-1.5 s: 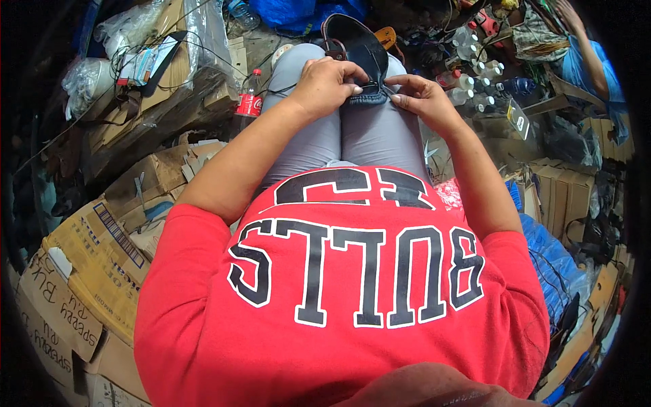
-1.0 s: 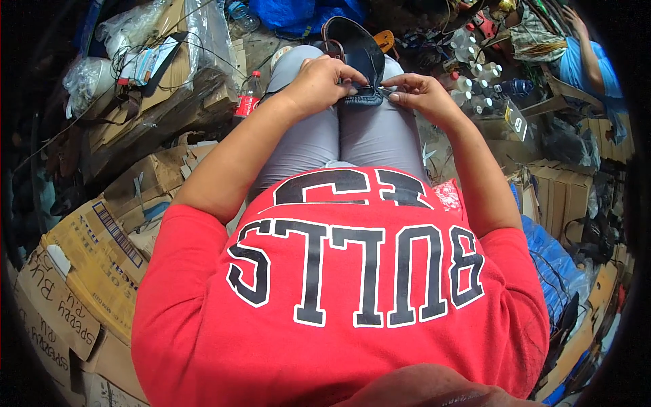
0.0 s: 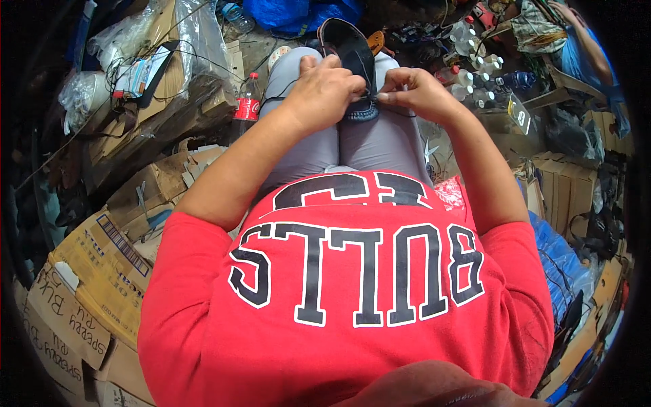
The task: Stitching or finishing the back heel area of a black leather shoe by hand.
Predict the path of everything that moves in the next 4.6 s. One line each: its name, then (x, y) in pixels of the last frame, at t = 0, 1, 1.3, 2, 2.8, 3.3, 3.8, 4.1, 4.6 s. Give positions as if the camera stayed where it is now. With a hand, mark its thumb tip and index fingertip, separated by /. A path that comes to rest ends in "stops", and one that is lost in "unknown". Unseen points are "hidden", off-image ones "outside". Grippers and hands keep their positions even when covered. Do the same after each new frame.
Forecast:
black stitching thread: (280, 97) (388, 88) (378, 97) (305, 89) (286, 87) (397, 100) (384, 74) (293, 81) (303, 104)
left hand: (351, 96)/(351, 93) (357, 96)/(360, 94) (344, 100)/(353, 98) (259, 85)/(256, 78) (390, 77)/(373, 78) (389, 73)/(373, 75) (322, 41)/(333, 63) (111, 105)/(119, 94) (260, 56)/(262, 37)
right hand: (383, 98)/(388, 97) (404, 86)/(405, 79) (395, 100)/(394, 97) (414, 106)/(415, 106) (410, 94)/(405, 91) (425, 101)/(420, 100) (451, 25)/(434, 30) (452, 104)/(453, 99) (459, 116)/(447, 103)

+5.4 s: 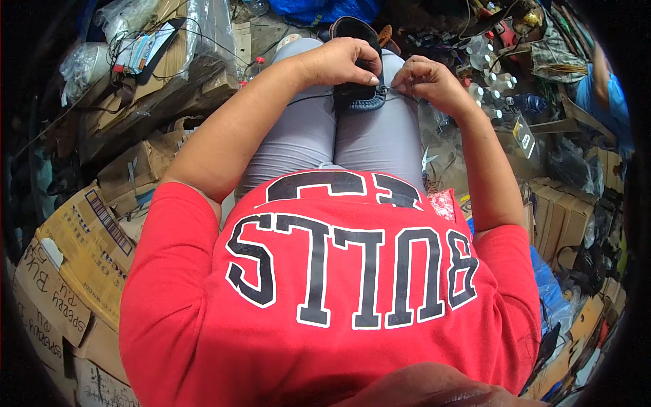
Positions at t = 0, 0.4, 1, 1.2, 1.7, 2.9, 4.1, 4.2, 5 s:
black leather shoe: (359, 65) (358, 63) (360, 69) (358, 64) (345, 71) (356, 63) (351, 70) (354, 73) (355, 74)
black stitching thread: (310, 97) (305, 100) (312, 99) (381, 92) (403, 84) hidden hidden hidden (317, 91)
metal sewing needle: hidden (383, 89) hidden hidden hidden hidden hidden hidden (397, 100)
left hand: (374, 87)/(374, 78) (368, 86)/(382, 82) (367, 89)/(382, 82) (360, 82)/(369, 57) (276, 15)/(300, 41) (345, 44)/(329, 36) (391, 86)/(392, 73) (391, 91)/(389, 78) (378, 86)/(387, 85)
right hand: (400, 89)/(394, 83) (397, 99)/(389, 91) (396, 93)/(385, 91) (395, 93)/(391, 88) (469, 118)/(462, 117) (374, 85)/(376, 54) (395, 103)/(415, 107) (392, 108)/(408, 112) (407, 102)/(402, 96)

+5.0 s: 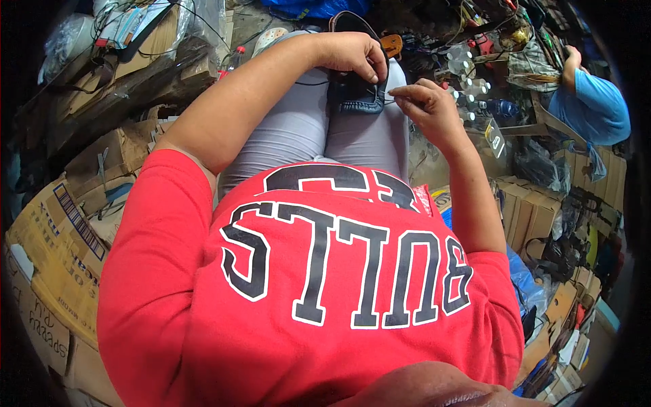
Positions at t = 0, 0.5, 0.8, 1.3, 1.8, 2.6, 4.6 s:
black stitching thread: (310, 83) (311, 84) (313, 84) (313, 84) (313, 84) (313, 84) (278, 61)
left hand: (371, 84)/(378, 83) (370, 85)/(380, 84) (374, 84)/(383, 85) (371, 92)/(381, 86) (372, 87)/(380, 85) (371, 88)/(380, 83) (347, 93)/(358, 89)
right hand: (399, 100)/(395, 94) (398, 102)/(394, 92) (406, 100)/(400, 92) (399, 102)/(391, 93) (401, 104)/(392, 94) (395, 98)/(387, 92) (404, 116)/(385, 97)

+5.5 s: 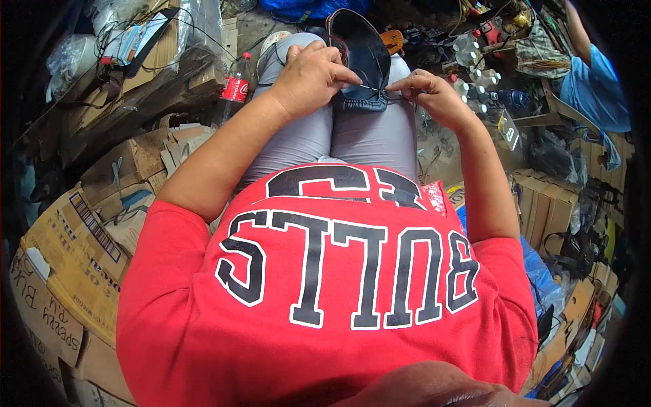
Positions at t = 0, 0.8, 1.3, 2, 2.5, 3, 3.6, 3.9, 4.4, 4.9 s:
black stitching thread: (277, 63) (277, 71) (278, 69) (282, 66) (387, 95) (401, 80) (290, 62) (308, 91) (286, 79) (303, 74)
left hand: (343, 85)/(357, 82) (352, 86)/(363, 84) (354, 94)/(360, 85) (369, 96)/(368, 88) (361, 90)/(363, 89) (363, 94)/(365, 94) (349, 95)/(357, 95) (271, 96)/(276, 95) (354, 124)/(348, 121) (105, 83)/(99, 83)
right hand: (414, 102)/(390, 88) (413, 101)/(388, 89) (397, 99)/(387, 86) (385, 95)/(388, 94) (401, 102)/(403, 96) (423, 74)/(426, 68) (400, 94)/(396, 94) (448, 99)/(446, 100) (410, 108)/(411, 113) (502, 169)/(506, 169)

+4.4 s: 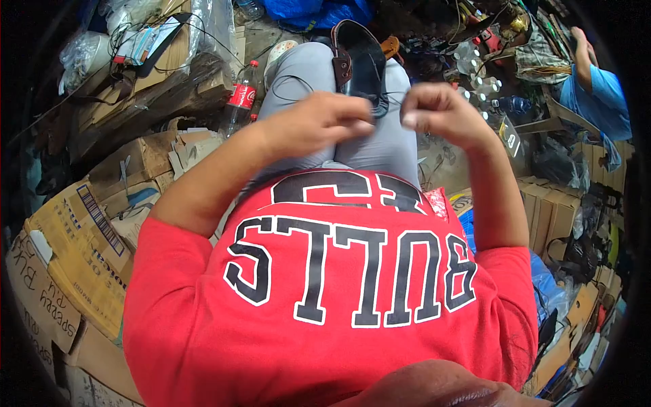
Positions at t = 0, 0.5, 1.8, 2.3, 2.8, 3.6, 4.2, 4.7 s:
black stitching thread: (293, 83) (309, 80) hidden hidden hidden hidden hidden hidden
left hand: (357, 127)/(351, 124) (118, 80)/(112, 80) (377, 97)/(377, 90) (379, 93)/(382, 90) (379, 97)/(380, 93) (378, 96)/(378, 92) (368, 100)/(378, 95) (368, 97)/(377, 86)
right hand: (411, 112)/(412, 117) (504, 176)/(508, 176) (401, 98)/(393, 93) (400, 98)/(395, 94) (400, 99)/(397, 95) (399, 102)/(393, 96) (400, 108)/(390, 106) (394, 100)/(382, 96)

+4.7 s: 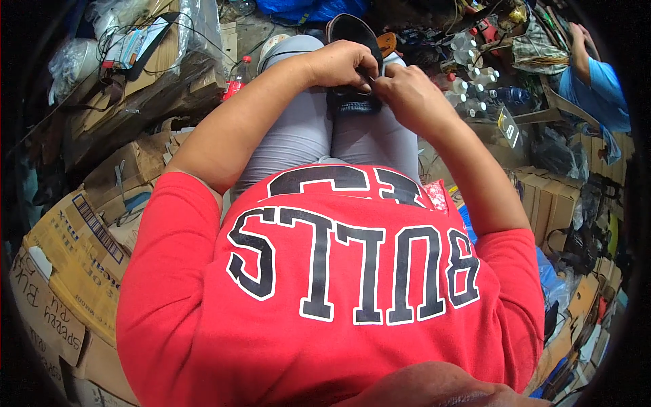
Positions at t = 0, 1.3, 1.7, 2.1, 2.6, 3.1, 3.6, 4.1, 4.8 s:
black leather shoe: (354, 67) (355, 65) (355, 65) (348, 60) (342, 58) (374, 72) (380, 74) (370, 65) (362, 69)
black stitching thread: hidden (393, 95) (307, 66) (320, 72) (334, 80) (348, 88) hidden hidden (403, 90)
left hand: (364, 91)/(373, 79) (249, 29)/(259, 50) (317, 26)/(302, 26) (326, 37)/(315, 29) (318, 44)/(303, 28) (337, 60)/(325, 41) (354, 52)/(344, 28) (388, 99)/(389, 80) (378, 90)/(373, 79)
right hand: (391, 93)/(378, 90) (463, 130)/(452, 127) (414, 71)/(415, 47) (365, 80)/(368, 64) (355, 89)/(372, 85) (389, 98)/(398, 97) (398, 97)/(407, 100) (391, 104)/(406, 107) (425, 118)/(428, 122)

